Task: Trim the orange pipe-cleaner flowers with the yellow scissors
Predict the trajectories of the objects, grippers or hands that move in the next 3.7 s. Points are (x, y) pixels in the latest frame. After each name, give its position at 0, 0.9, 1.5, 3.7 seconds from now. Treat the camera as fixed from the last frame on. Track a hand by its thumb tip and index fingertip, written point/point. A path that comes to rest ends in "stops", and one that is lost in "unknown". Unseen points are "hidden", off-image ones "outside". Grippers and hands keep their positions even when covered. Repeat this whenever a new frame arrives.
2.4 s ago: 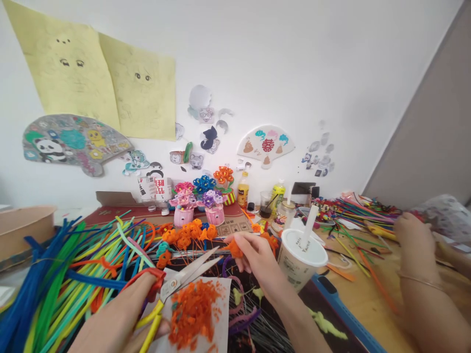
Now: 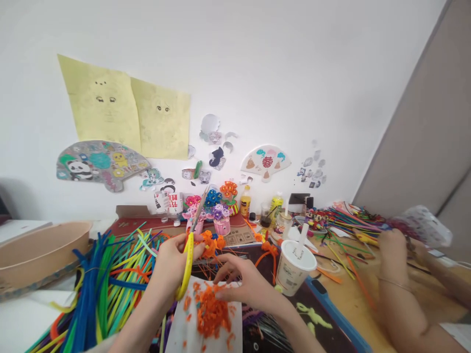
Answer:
yellow and red scissors: (191, 235) (197, 218) (196, 216) hidden
orange pipe-cleaner flower: (208, 246) (214, 232) (212, 231) (215, 213)
left hand: (214, 244)/(207, 242) (216, 221)/(211, 227) (212, 225)/(208, 222) unknown
right hand: (214, 297)/(212, 262) (220, 238)/(216, 248) (221, 244)/(217, 254) (256, 211)/(255, 225)

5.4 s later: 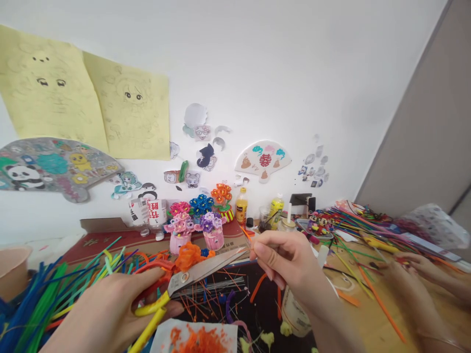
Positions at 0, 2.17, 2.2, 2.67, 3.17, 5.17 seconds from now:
yellow and red scissors: (177, 282) (175, 298) (175, 297) (178, 297) (178, 296) hidden
orange pipe-cleaner flower: (188, 257) (178, 283) (177, 282) (178, 285) (178, 284) (160, 242)
left hand: (176, 301)/(162, 301) (169, 329)/(174, 313) (169, 329)/(175, 310) (173, 326)/(174, 318) (174, 325)/(172, 318) unknown
right hand: (251, 243)/(251, 266) (249, 255)/(252, 283) (249, 255)/(252, 282) (250, 256)/(248, 279) (250, 255)/(249, 279) (233, 259)/(231, 244)

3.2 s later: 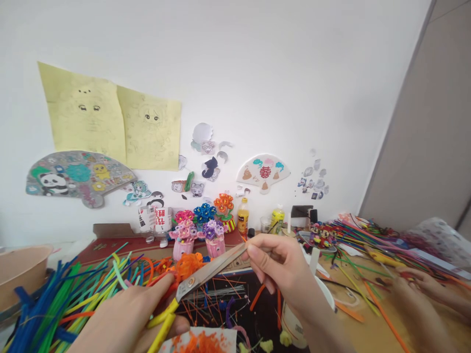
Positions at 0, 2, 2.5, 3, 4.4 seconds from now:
yellow and red scissors: (185, 287) hidden (167, 229) (171, 229) (178, 233)
orange pipe-cleaner flower: (188, 265) (173, 235) (173, 237) (175, 240) hidden
right hand: (246, 244)/(245, 267) (232, 251)/(232, 241) (224, 265)/(219, 245) (223, 256)/(221, 262) (212, 263)/(218, 274)

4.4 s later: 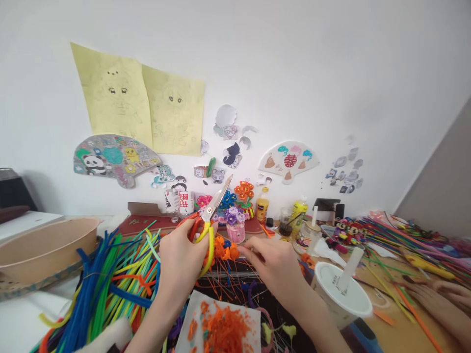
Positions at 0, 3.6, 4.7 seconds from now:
yellow and red scissors: (207, 216) hidden (257, 239)
right hand: (241, 248)/(246, 259) (282, 254)/(279, 256) (267, 257)/(263, 248)

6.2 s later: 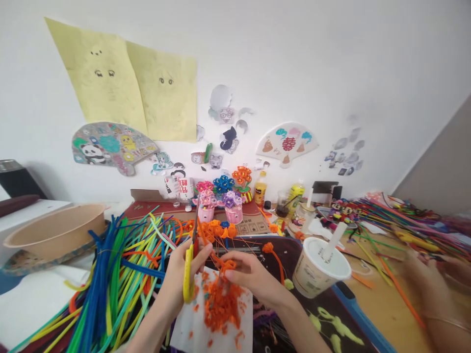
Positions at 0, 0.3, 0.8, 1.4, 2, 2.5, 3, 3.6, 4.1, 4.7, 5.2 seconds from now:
yellow and red scissors: (192, 247) (195, 250) (205, 258) (203, 257) (199, 259) (198, 257) (198, 255) (192, 251) (198, 250) (205, 255) (210, 256)
orange pipe-cleaner flower: (228, 269) (228, 274) (224, 286) (224, 285) (229, 288) (228, 290) (227, 300) (230, 326) (230, 282) (230, 275) (228, 271)
left hand: (215, 245)/(209, 256) (218, 256)/(206, 261) (226, 263)/(216, 262) (225, 260)/(214, 267) (223, 268)/(216, 261) (224, 265)/(210, 268) (222, 260)/(214, 263) (214, 252)/(214, 257) (216, 257)/(205, 261) (220, 260)/(212, 270) (224, 265)/(211, 274)
right hand: (223, 278)/(218, 266) (226, 272)/(224, 270) (219, 287)/(217, 287) (222, 282)/(221, 281) (228, 278)/(225, 283) (227, 281)/(225, 288) (226, 290)/(222, 300) (232, 316)/(216, 325) (229, 275)/(225, 276) (228, 268)/(225, 270) (221, 274)/(221, 271)

